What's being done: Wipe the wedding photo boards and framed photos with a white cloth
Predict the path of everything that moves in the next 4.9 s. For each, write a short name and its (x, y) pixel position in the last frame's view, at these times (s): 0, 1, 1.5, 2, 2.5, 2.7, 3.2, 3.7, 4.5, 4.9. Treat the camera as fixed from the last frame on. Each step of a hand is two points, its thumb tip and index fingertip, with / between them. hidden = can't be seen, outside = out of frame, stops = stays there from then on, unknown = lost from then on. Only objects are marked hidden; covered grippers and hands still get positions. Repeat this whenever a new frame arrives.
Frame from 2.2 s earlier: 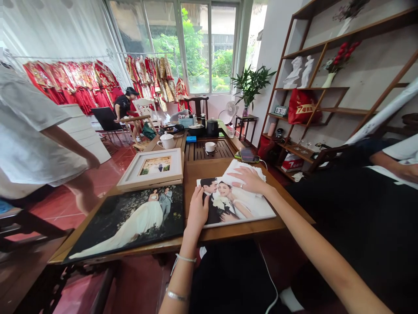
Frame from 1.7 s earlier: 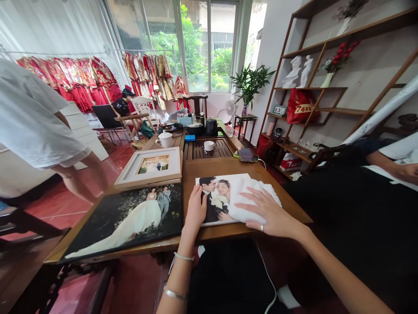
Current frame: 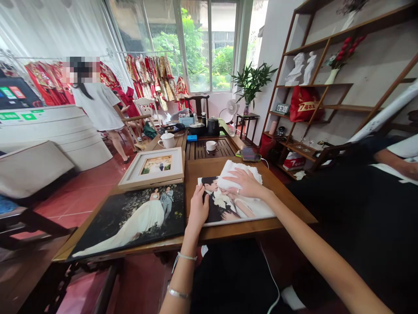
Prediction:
white cloth: (238, 178) (238, 179) (239, 203) (228, 183) (234, 201) (232, 184) (222, 193) (241, 198) (239, 186) (246, 199)
left hand: (207, 194)/(207, 185) (205, 193)/(211, 187) (204, 193)/(210, 187) (204, 193)/(210, 187) (204, 195)/(210, 187) (205, 195)/(210, 187) (202, 187)/(206, 184) (212, 197)/(209, 186) stops
right hand: (228, 190)/(222, 180) (229, 194)/(222, 184) (237, 226)/(224, 212) (220, 199)/(212, 189) (231, 222)/(219, 207) (223, 201)/(215, 189) (213, 218)/(203, 202) (235, 217)/(224, 203) (234, 204)/(224, 192) (244, 220)/(231, 204)

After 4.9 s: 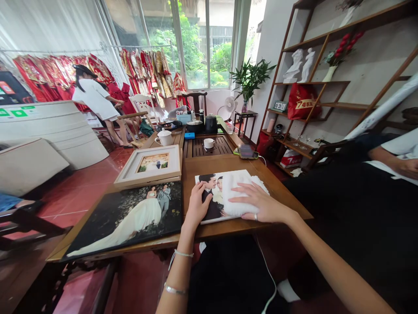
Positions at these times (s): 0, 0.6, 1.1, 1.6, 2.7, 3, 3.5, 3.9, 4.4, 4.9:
white cloth: (243, 196) (236, 189) (238, 187) (229, 192) (231, 201) (232, 190) (227, 191) (230, 182) (221, 189) (241, 199)
left hand: (210, 195)/(209, 185) (204, 190)/(208, 185) (201, 191)/(207, 185) (200, 194)/(208, 185) (202, 193)/(209, 184) (202, 193)/(209, 184) (201, 194)/(208, 185) (200, 193)/(206, 183) (200, 185)/(203, 179) (202, 192)/(206, 182)
right hand: (241, 217)/(229, 202) (228, 208)/(219, 196) (229, 200)/(223, 185) (219, 196)/(213, 187) (224, 225)/(215, 193) (224, 206)/(219, 185) (222, 212)/(214, 191) (218, 196)/(214, 179) (211, 212)/(199, 193) (237, 222)/(223, 203)

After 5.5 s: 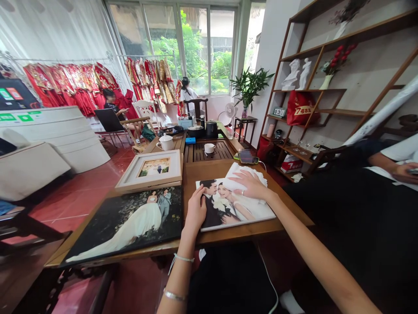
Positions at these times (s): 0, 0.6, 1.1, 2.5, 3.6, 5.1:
white cloth: (244, 181) (251, 195) (245, 186) (246, 205) (250, 196) (234, 190)
right hand: (234, 192)/(228, 180) (241, 208)/(232, 193) (236, 201)/(228, 188) (239, 224)/(227, 207) (239, 208)/(232, 195) (220, 199)/(214, 190)

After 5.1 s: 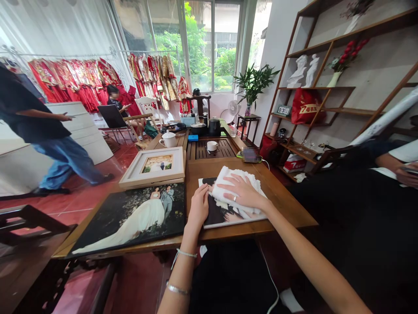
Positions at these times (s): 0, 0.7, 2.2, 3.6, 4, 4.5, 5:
white cloth: (236, 188) (233, 184) (220, 199) (251, 203) (247, 183) (233, 198) (255, 189)
left hand: (207, 193)/(212, 187) (206, 192)/(212, 187) (197, 186)/(204, 184) (209, 194)/(212, 188) stops
right hand: (223, 196)/(217, 187) (223, 198)/(215, 183) (221, 221)/(204, 206) (249, 222)/(232, 207) (239, 195)/(231, 184) (233, 216)/(218, 202) (247, 200)/(237, 188)

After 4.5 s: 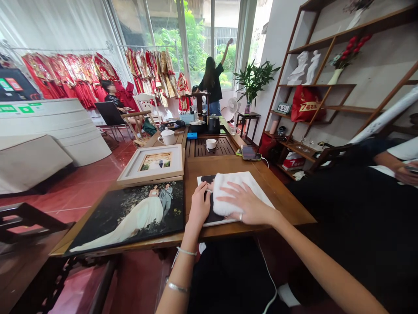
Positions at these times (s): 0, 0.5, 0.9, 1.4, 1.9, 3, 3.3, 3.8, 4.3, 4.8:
white cloth: (233, 195) (254, 187) (237, 184) (249, 195) (237, 183) (231, 187) (233, 207) (233, 182) (225, 203) (252, 190)
left hand: (208, 192)/(212, 186) (208, 192)/(212, 186) (208, 192)/(212, 186) (208, 192)/(212, 186) (208, 192)/(211, 185) (208, 193)/(212, 185) (208, 192)/(211, 186) (206, 190)/(211, 185) (199, 185)/(204, 181) (204, 191)/(209, 185)
right hand: (232, 214)/(217, 200) (246, 198)/(236, 186) (229, 197)/(218, 184) (243, 210)/(231, 197) (228, 197)/(217, 185) (220, 204)/(212, 188) (226, 227)/(216, 210) (218, 190)/(214, 180) (223, 235)/(207, 207) (242, 205)/(234, 188)

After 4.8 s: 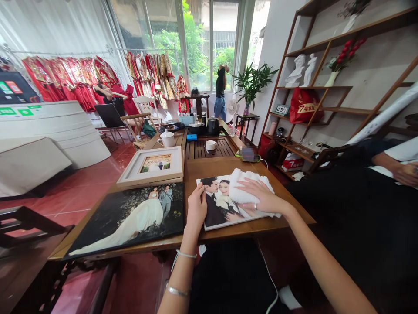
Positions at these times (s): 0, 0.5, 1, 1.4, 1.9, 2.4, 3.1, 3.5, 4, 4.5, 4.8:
white cloth: (251, 191) (238, 183) (257, 199) (267, 199) (273, 201) (273, 201) (290, 181) (257, 201) (251, 184) (243, 191) (249, 193)
small white wedding photo board with stand: (234, 200) (233, 201) (232, 200) (217, 192) (218, 170) (225, 179) (217, 195) (223, 197) (233, 202) (226, 198) (228, 198)
left hand: (204, 192)/(209, 186) (203, 192)/(202, 184) (201, 192)/(199, 187) (188, 173)/(186, 169) (204, 146)/(201, 140) (199, 192)/(199, 190) (192, 190)/(189, 192) (205, 190)/(202, 192) (212, 194)/(208, 195) (214, 202)/(200, 191) (215, 202)/(201, 190)
right hand: (242, 206)/(234, 189) (227, 198)/(220, 183) (255, 223)/(244, 205) (259, 221)/(251, 202) (227, 198)/(226, 184) (236, 185)/(236, 176) (285, 187)/(289, 184) (248, 219)/(245, 203) (247, 197)/(245, 180) (239, 208)/(235, 191) (250, 211)/(244, 192)

